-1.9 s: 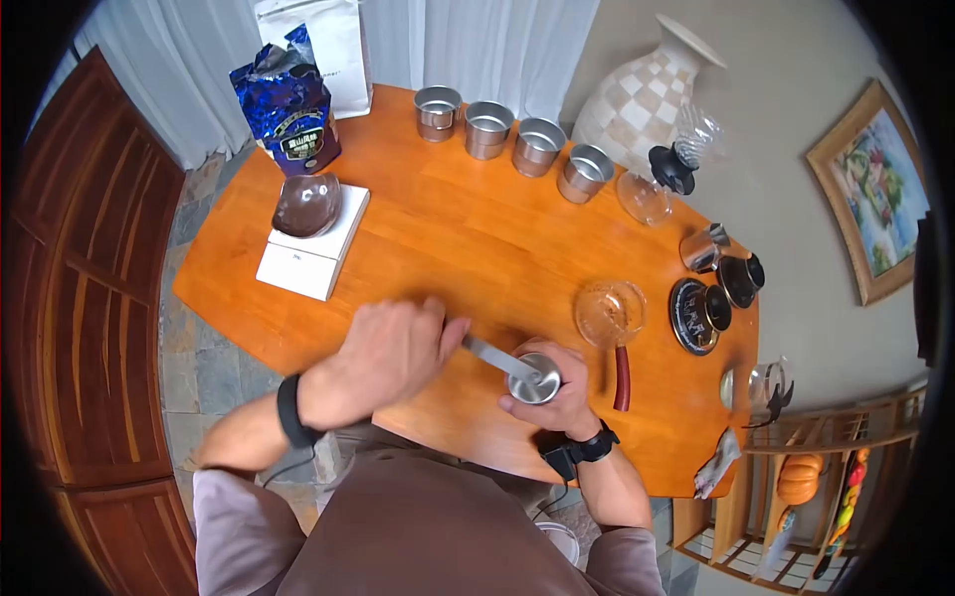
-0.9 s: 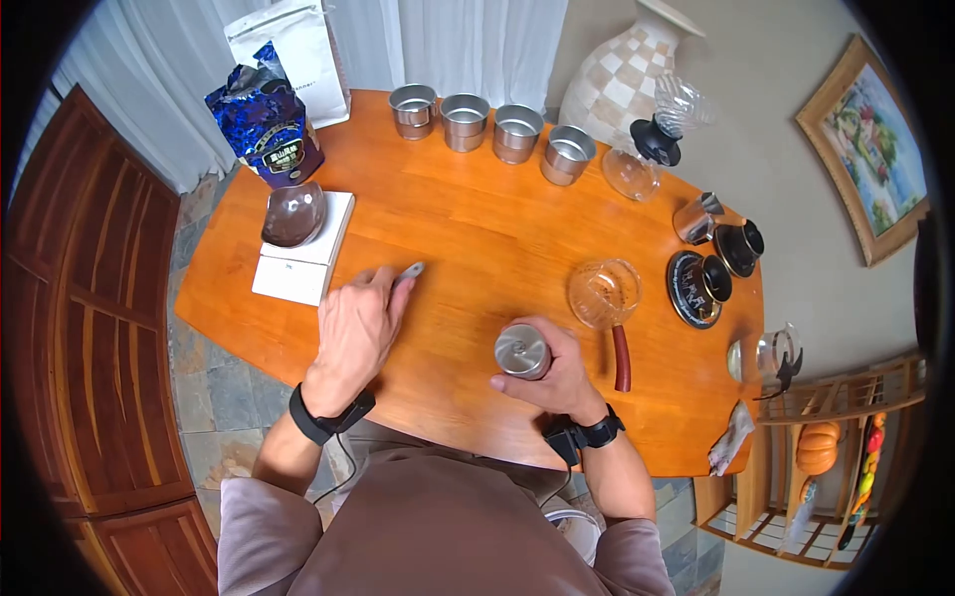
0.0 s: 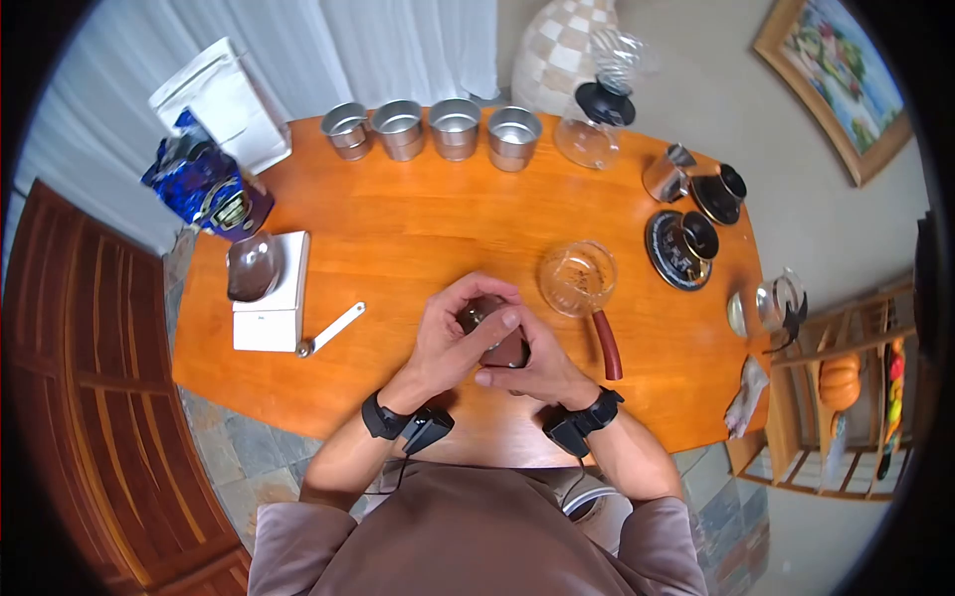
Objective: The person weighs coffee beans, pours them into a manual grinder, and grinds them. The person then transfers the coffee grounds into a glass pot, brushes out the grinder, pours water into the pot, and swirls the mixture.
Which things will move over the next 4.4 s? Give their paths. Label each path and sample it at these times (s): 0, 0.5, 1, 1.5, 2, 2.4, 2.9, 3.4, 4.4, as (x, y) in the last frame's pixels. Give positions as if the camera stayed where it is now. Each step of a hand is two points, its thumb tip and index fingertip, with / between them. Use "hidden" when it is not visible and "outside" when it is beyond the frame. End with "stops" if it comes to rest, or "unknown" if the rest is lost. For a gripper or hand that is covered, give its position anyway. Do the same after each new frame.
steel grinder body with brown sleeve: (491, 328) (457, 344) (446, 348) (451, 338) (439, 344) (437, 328) (447, 266) (432, 239) (395, 293)
steel grinder catch cup: (513, 355) (501, 354) (500, 359) (505, 356) (496, 390) (489, 367) (474, 315) (452, 291) (462, 324)
left hand: (509, 313)/(510, 295) (481, 313)/(474, 306) (472, 312)/(465, 305) (498, 353)/(491, 291) (498, 359)/(494, 329) (506, 351)/(495, 331) (470, 268)/(455, 278) (445, 250)/(434, 254) (388, 264)/(399, 272)
right hand: (478, 374)/(483, 303) (475, 379)/(476, 313) (476, 384)/(471, 320) (483, 379)/(477, 319) (480, 412)/(478, 397) (466, 378)/(473, 349) (452, 315)/(474, 288) (424, 298)/(443, 280) (433, 359)/(444, 331)

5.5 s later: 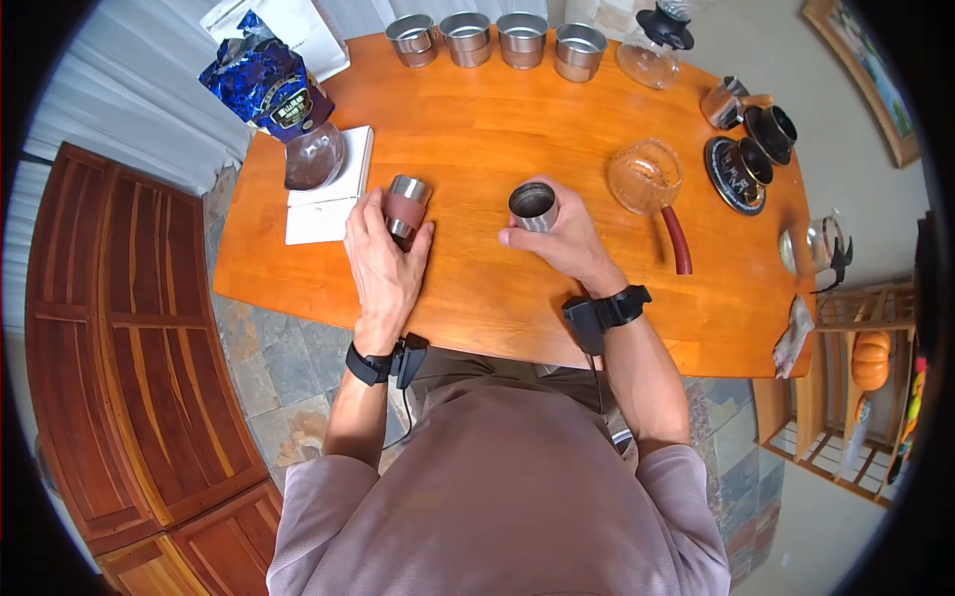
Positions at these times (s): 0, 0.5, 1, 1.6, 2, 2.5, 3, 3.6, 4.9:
steel grinder catch cup: (534, 207) (537, 206) (626, 229) (705, 174) (688, 162) (678, 163) (680, 158) (704, 208) (698, 163)
glass pot with red-brown handle: (645, 176) (645, 176) (645, 176) (645, 176) (641, 177) (645, 176) (644, 176) (664, 177) (664, 177)
left hand: (425, 227)/(382, 188) (445, 231)/(422, 190) (584, 269)/(578, 231) (674, 244)/(681, 251) (672, 256)/(680, 258) (673, 256)/(679, 259) (672, 256)/(679, 259) (653, 239)/(639, 224) (676, 188)/(690, 145)
right hand: (502, 237)/(519, 215) (500, 235)/(517, 207) (599, 244)/(630, 191) (704, 196)/(710, 153) (700, 184)/(683, 140) (697, 171)/(669, 138) (702, 176)/(674, 138) (687, 227)/(707, 173) (690, 171)/(710, 150)

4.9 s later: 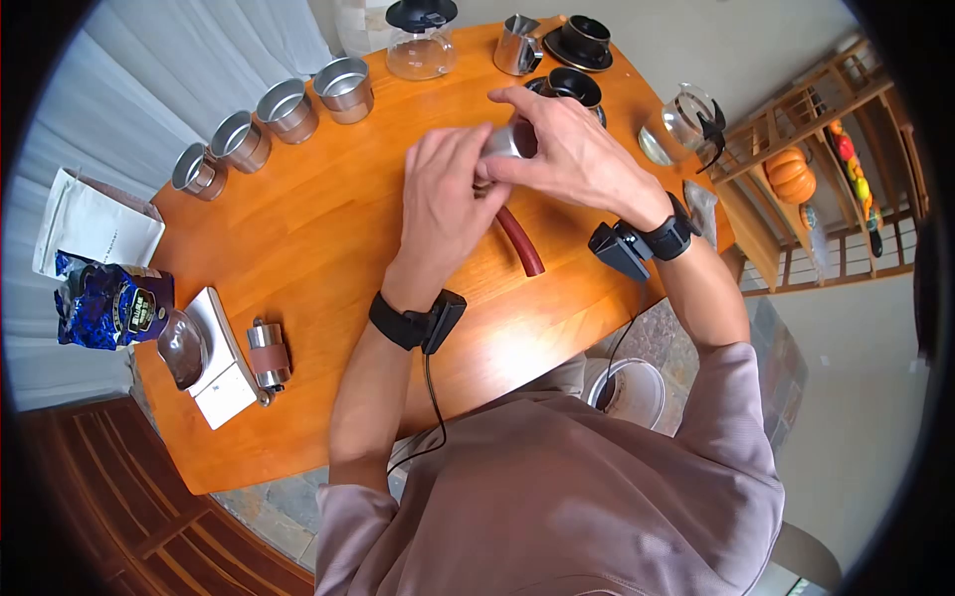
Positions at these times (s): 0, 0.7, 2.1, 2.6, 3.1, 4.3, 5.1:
steel grinder catch cup: (506, 145) (465, 146) (467, 132) (392, 113) (375, 123) (330, 224) (329, 233)
wooden-handled brush: (546, 27) (546, 27) (546, 27) (539, 17) (663, 12) (365, 317) (372, 289)
left hand: (498, 181)/(489, 131) (493, 167)/(462, 132) (494, 154)/(464, 123) (372, 105)/(388, 92) (322, 105)/(387, 88) (280, 157)/(345, 199) (279, 160)/(347, 229)
right hand: (498, 166)/(514, 121) (470, 171)/(487, 128) (547, 57)/(561, 41) (528, 21)/(538, 19) (774, 68)/(747, 28) (383, 328)/(353, 314) (376, 307)/(369, 255)

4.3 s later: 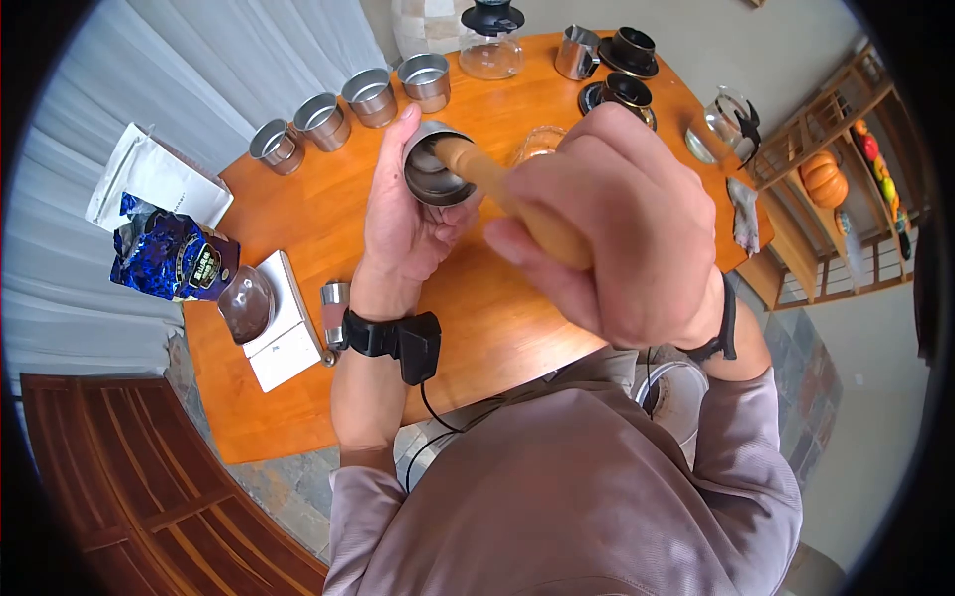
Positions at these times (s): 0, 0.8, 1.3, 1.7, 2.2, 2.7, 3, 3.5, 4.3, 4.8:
steel grinder catch cup: (442, 168) (445, 171) (464, 170) (462, 172) (458, 178) (467, 163) (472, 167) (479, 183) (516, 193) (509, 189)
wooden-handled brush: (510, 197) (526, 166) (569, 165) (562, 166) (540, 147) (592, 168) (538, 220) (592, 195) (578, 224) (562, 221)
left hand: (401, 108)/(457, 148) (404, 107)/(463, 167) (422, 108)/(476, 163) (421, 111)/(479, 163) (420, 114)/(479, 165) (427, 117)/(491, 155) (421, 121)/(480, 165) (436, 122)/(494, 158) (470, 137)/(508, 184) (474, 139)/(503, 187)
right hand: (513, 221)/(510, 183) (519, 191)/(530, 138) (525, 173)/(529, 155) (516, 181)/(522, 157) (511, 173)/(513, 153) (538, 181)/(551, 147) (506, 238)/(517, 189) (534, 240)/(536, 194) (555, 257)/(536, 199) (557, 239)/(540, 194)

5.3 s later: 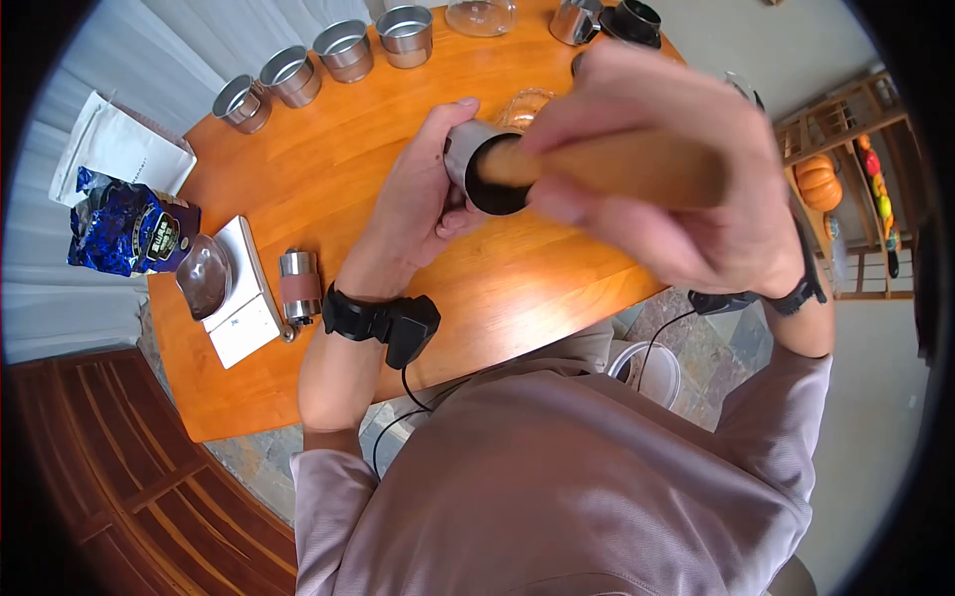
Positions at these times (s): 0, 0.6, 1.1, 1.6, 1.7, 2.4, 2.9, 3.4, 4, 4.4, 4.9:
steel grinder catch cup: (489, 167) (483, 174) (476, 162) (452, 150) (445, 149) (441, 139) (451, 133) (446, 128) (422, 140) (393, 143) (403, 153)
wooden-handled brush: (594, 165) (573, 227) (604, 147) (604, 135) (596, 150) (589, 161) (552, 166) (526, 178) (491, 223) (480, 207) (551, 234)
left hand: (457, 98)/(486, 159) (455, 94)/(501, 154) (443, 88)/(487, 145) (419, 82)/(465, 127) (411, 82)/(458, 123) (401, 76)/(447, 127) (402, 74)/(450, 125) (395, 72)/(451, 123) (373, 71)/(447, 121) (358, 70)/(438, 119) (382, 72)/(453, 132)
right hand: (559, 209)/(550, 173) (552, 244)/(550, 189) (560, 174)/(557, 145) (565, 150)/(569, 120) (560, 168)/(567, 132) (570, 179)/(571, 127) (508, 190)/(501, 137) (498, 190)/(502, 140) (472, 239)/(483, 185) (470, 218)/(479, 162) (489, 254)/(546, 197)

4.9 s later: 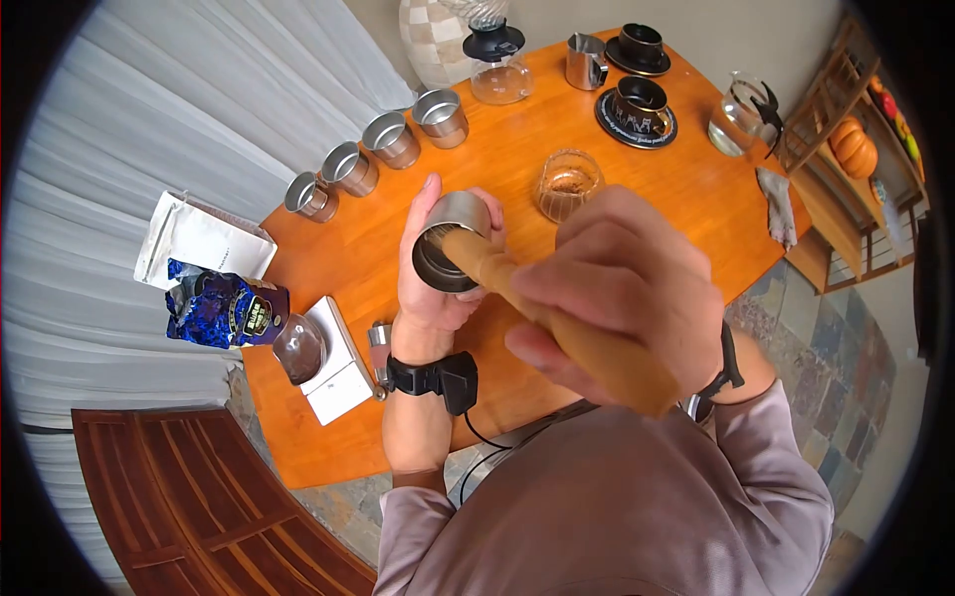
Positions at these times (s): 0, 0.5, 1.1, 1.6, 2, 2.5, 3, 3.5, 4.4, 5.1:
steel grinder catch cup: (452, 243) (446, 240) (450, 214) (461, 234) (449, 230) (460, 237) (458, 236) (457, 243) (458, 223) (463, 208)
wooden-handled brush: (543, 308) (520, 314) (498, 271) (525, 261) (523, 291) (532, 264) (503, 222) (521, 191) (483, 200) (516, 196)
left hand: (422, 178)/(488, 220) (409, 179)/(475, 206) (411, 179)/(463, 216) (409, 175)/(470, 209) (410, 178)/(466, 218) (408, 174)/(472, 207) (418, 177)/(468, 222) (413, 171)/(463, 222) (410, 175)/(465, 212) (411, 173)/(464, 212)
right hand: (508, 326)/(526, 288) (502, 322)/(516, 294) (505, 300)/(478, 267) (512, 286)/(496, 258) (510, 302)/(510, 263) (498, 273)/(495, 254) (459, 250)/(473, 235) (451, 227)/(472, 222) (457, 225)/(467, 214) (489, 238)/(469, 215)

